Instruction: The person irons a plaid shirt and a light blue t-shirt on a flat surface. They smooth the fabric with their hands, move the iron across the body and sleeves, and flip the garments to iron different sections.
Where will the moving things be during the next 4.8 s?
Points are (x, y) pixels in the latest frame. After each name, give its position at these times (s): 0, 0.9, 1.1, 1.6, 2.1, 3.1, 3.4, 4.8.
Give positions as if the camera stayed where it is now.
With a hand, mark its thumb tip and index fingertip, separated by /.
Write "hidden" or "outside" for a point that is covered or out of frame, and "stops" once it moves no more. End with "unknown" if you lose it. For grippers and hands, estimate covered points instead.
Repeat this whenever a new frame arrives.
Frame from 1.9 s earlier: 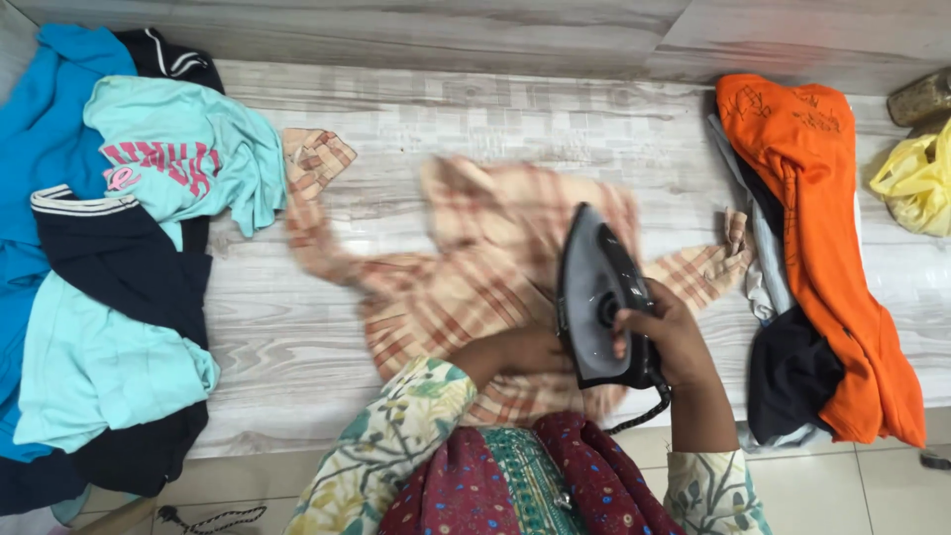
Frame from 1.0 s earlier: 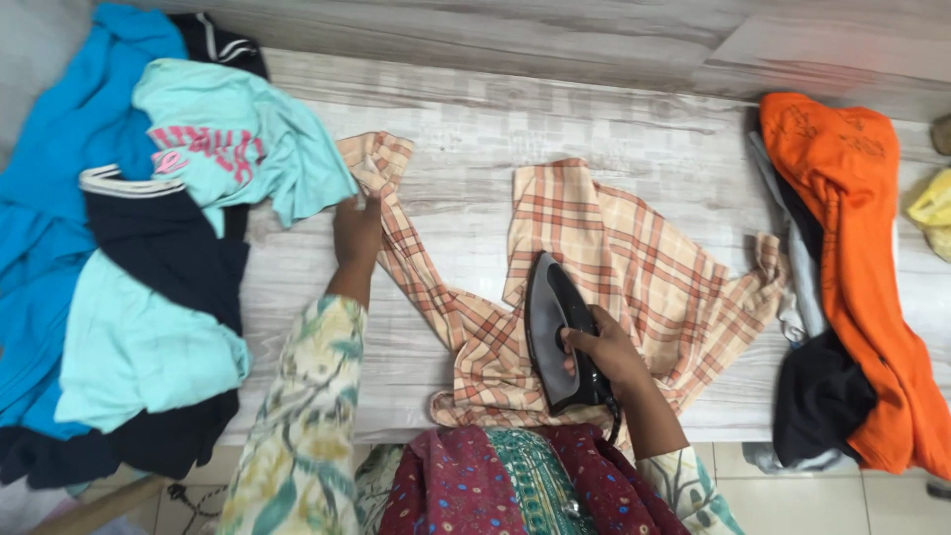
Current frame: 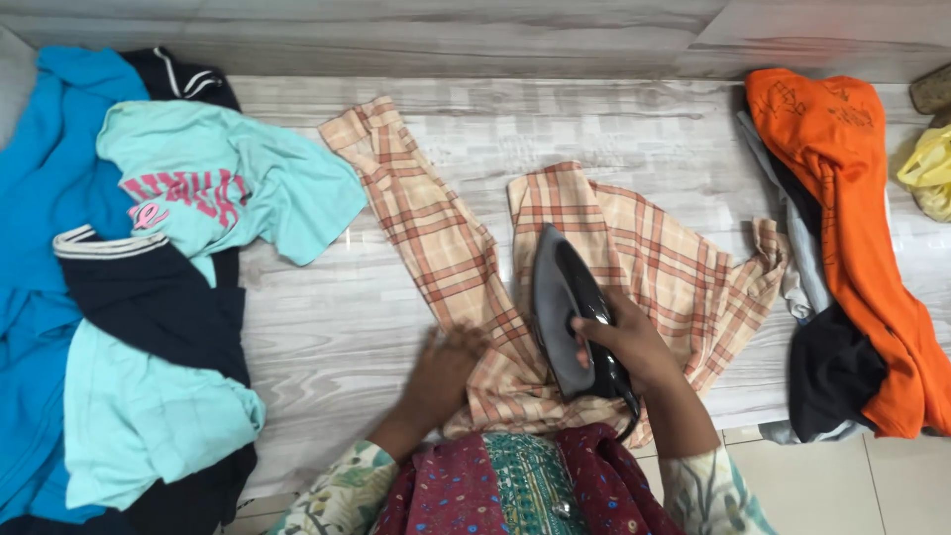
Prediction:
peach plaid shirt: (632, 267) (530, 237) (530, 237) (530, 237) (637, 269) (520, 299) (477, 305) (560, 20)
black and grey iron: (575, 315) (398, 206) (397, 207) (425, 268) (584, 324) (689, 286) (734, 263) (681, 241)
left hand: (470, 376)/(485, 339) (394, 260)/(383, 233) (383, 231)/(369, 198) (376, 216)/(362, 187) (476, 240)/(449, 194) (418, 334)/(375, 277) (385, 305)/(311, 271) (132, 48)/outside
right hand: (573, 326)/(576, 308) (401, 183)/(416, 142) (401, 184)/(417, 144) (429, 256)/(443, 212) (588, 334)/(617, 288) (670, 267)/(680, 230) (727, 242)/(741, 211) (804, 137)/(763, 115)

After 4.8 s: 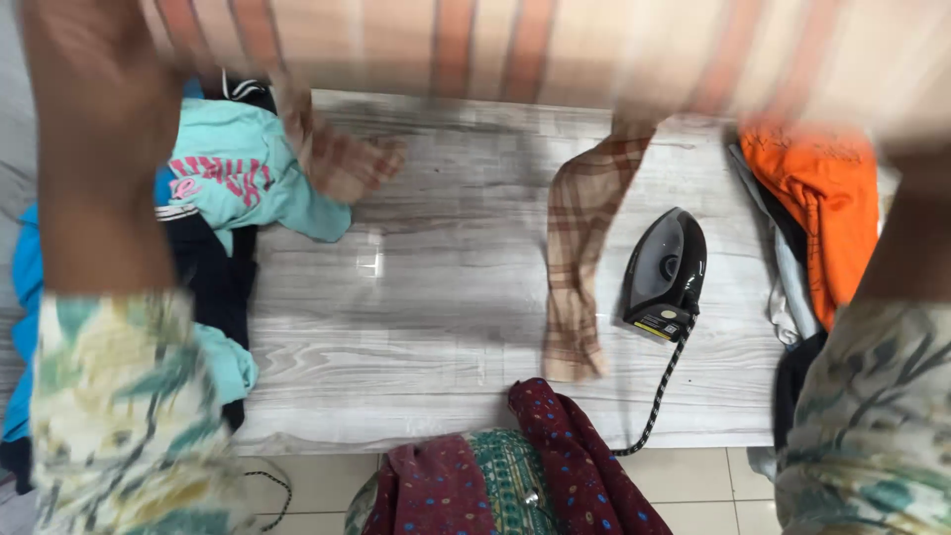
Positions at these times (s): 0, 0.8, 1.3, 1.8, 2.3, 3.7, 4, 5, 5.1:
peach plaid shirt: (520, 59) (458, 231) (447, 243) (447, 243) (447, 243) (447, 243) (447, 243) (485, 257) (474, 273)
black and grey iron: (664, 275) (664, 275) (669, 278) (563, 303) (517, 286) (342, 274) (368, 207) (466, 308) (460, 325)
left hand: (161, 58)/outside (413, 395)/(416, 342) (524, 363)/(533, 336) (524, 425)/(541, 380) (528, 439)/(545, 399) (383, 396)/(322, 339) (370, 411)/(323, 337) (388, 344)/(400, 324) (362, 369)/(371, 365)
right hand: (748, 174)/(707, 152) (533, 400)/(523, 360) (666, 288)/(710, 276) (591, 327)/(591, 294) (551, 277)/(539, 262) (373, 266)/(367, 243) (395, 206)/(404, 181) (502, 336)/(512, 314) (494, 356)/(503, 333)

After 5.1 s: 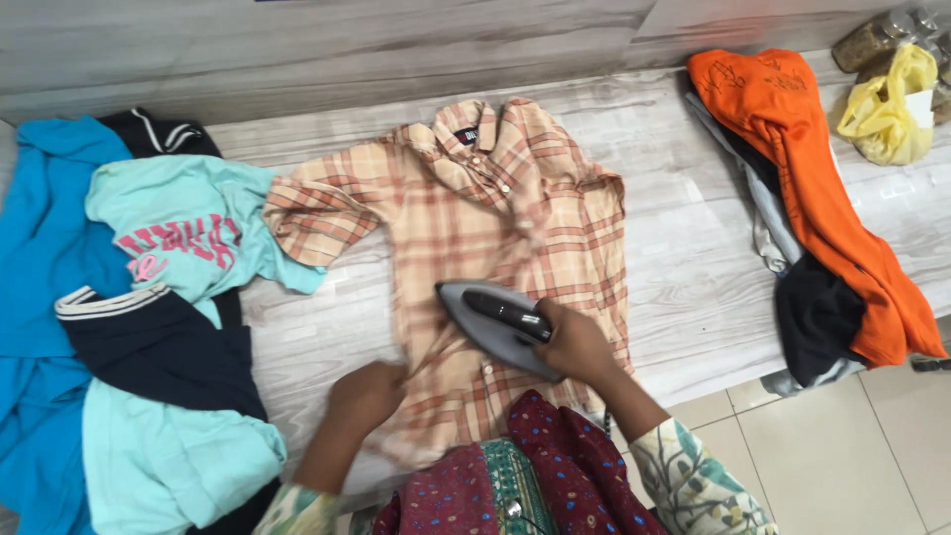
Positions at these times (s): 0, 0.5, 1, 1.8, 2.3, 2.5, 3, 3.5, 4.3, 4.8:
peach plaid shirt: (490, 267) (478, 308) (448, 299) (428, 281) (448, 284) (444, 315) (444, 315) (444, 315) (504, 289) (556, 305)
black and grey iron: (502, 324) (569, 322) (630, 354) (503, 224) (503, 246) (402, 281) (424, 240) (509, 346) (741, 254) (723, 258)
left hand: (397, 388)/(402, 382) (428, 304)/(424, 260) (343, 267)/(285, 243) (470, 385)/(447, 313) (449, 372)/(425, 309) (446, 414)/(420, 346) (453, 420)/(423, 349) (443, 425)/(423, 354) (395, 261)/(324, 245) (552, 263)/(512, 245)
right hand: (536, 346)/(538, 321) (588, 343)/(597, 323) (634, 368)/(653, 351) (517, 212)/(527, 176) (526, 227)/(541, 192) (423, 271)/(431, 226) (441, 216)/(458, 176) (537, 331)/(542, 292) (667, 239)/(670, 228) (551, 251)/(539, 245)

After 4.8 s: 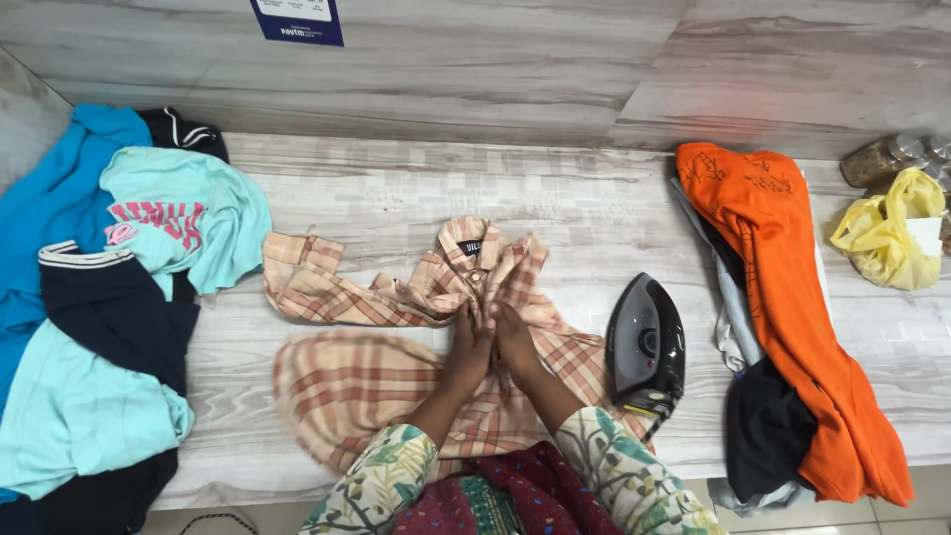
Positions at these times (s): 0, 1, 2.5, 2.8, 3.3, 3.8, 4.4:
peach plaid shirt: (468, 364) (477, 295) outside (899, 333) (764, 252) stops
black and grey iron: (646, 349) (646, 349) (646, 349) (646, 349) (705, 375) (619, 355) (619, 355)
navy garment with white-striped cuff: (116, 315) (116, 315) (116, 315) (116, 315) (116, 315) (116, 315) (179, 302)
left hand: (493, 322)/(463, 297) (519, 335)/(507, 288) outside (789, 229)/(762, 231) (451, 275)/(465, 283) (361, 365)/(352, 321) (130, 285)/(95, 262)
right hand: (497, 311)/(491, 303) (500, 434)/(486, 364) outside (812, 461)/(876, 420) (665, 359)/(693, 306) (420, 355)/(423, 319) (389, 360)/(389, 329)

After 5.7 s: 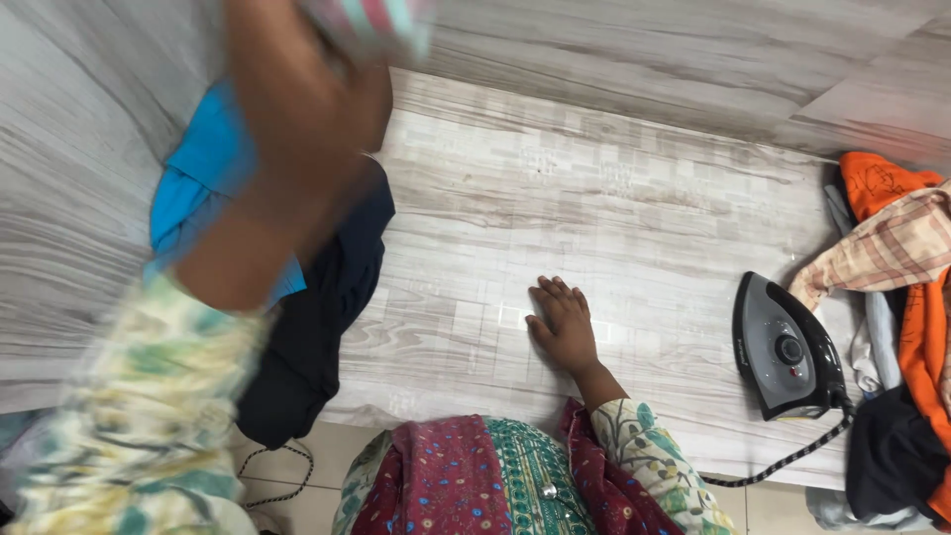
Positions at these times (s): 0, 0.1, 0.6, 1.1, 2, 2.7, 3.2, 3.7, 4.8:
light blue printed t-shirt: (371, 27) (465, 86) (477, 210) (495, 258) (539, 277) (521, 269) (551, 314) (572, 67) (532, 224)
left hand: (440, 127)/(408, 82) (493, 246)/(484, 195) (535, 306)/(494, 261) (560, 454)/(545, 423) (530, 352)/(506, 335) (556, 355)/(550, 342) (306, 217)/(337, 215) outside (469, 372)/(455, 308)
right hand: (531, 319)/(532, 292) (541, 314)/(538, 294) (576, 385)/(568, 364) (597, 368)/(590, 359) (754, 344)/(747, 351) (612, 349)/(595, 364) (879, 275)/(832, 254) (928, 203)/(879, 180) (600, 365)/(635, 328)

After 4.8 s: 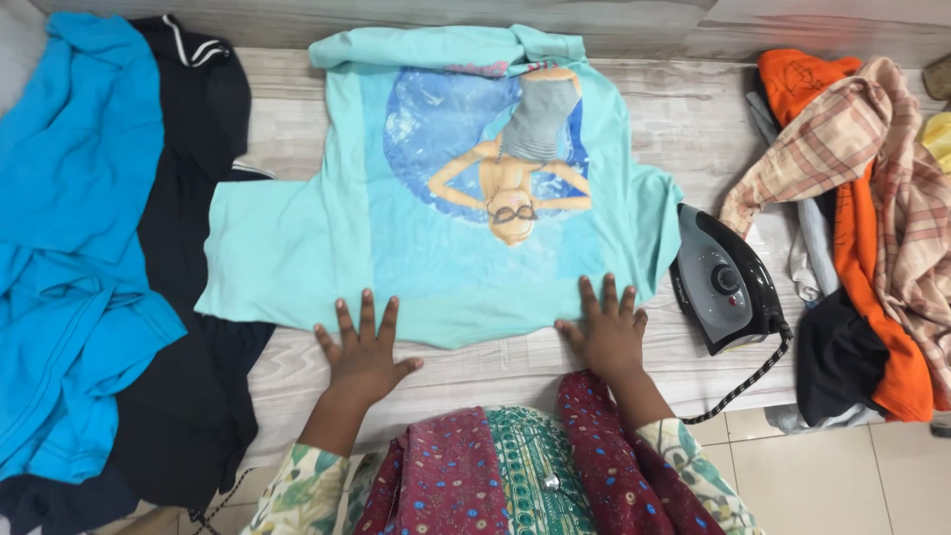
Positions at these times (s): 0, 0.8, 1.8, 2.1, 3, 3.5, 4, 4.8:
black and grey iron: (725, 279) (725, 279) (725, 279) (725, 279) (591, 271) (602, 264) (631, 270) (697, 300)
light blue printed t-shirt: (453, 193) (442, 206) (448, 216) (439, 212) stops
left hand: (422, 364)/(393, 300) (472, 349)/(461, 289) (492, 308)/(470, 265) (493, 306)/(467, 263) (548, 280)/(544, 247) (546, 285)/(543, 250) (542, 284)/(541, 250) (519, 339)/(503, 297)
right hand: (557, 325)/(586, 278) (607, 286)/(587, 263) (562, 265)/(583, 221) (585, 271)/(600, 225) (588, 275)/(595, 266) (594, 258)/(600, 256) (628, 259)/(637, 257) (694, 274)/(694, 274)

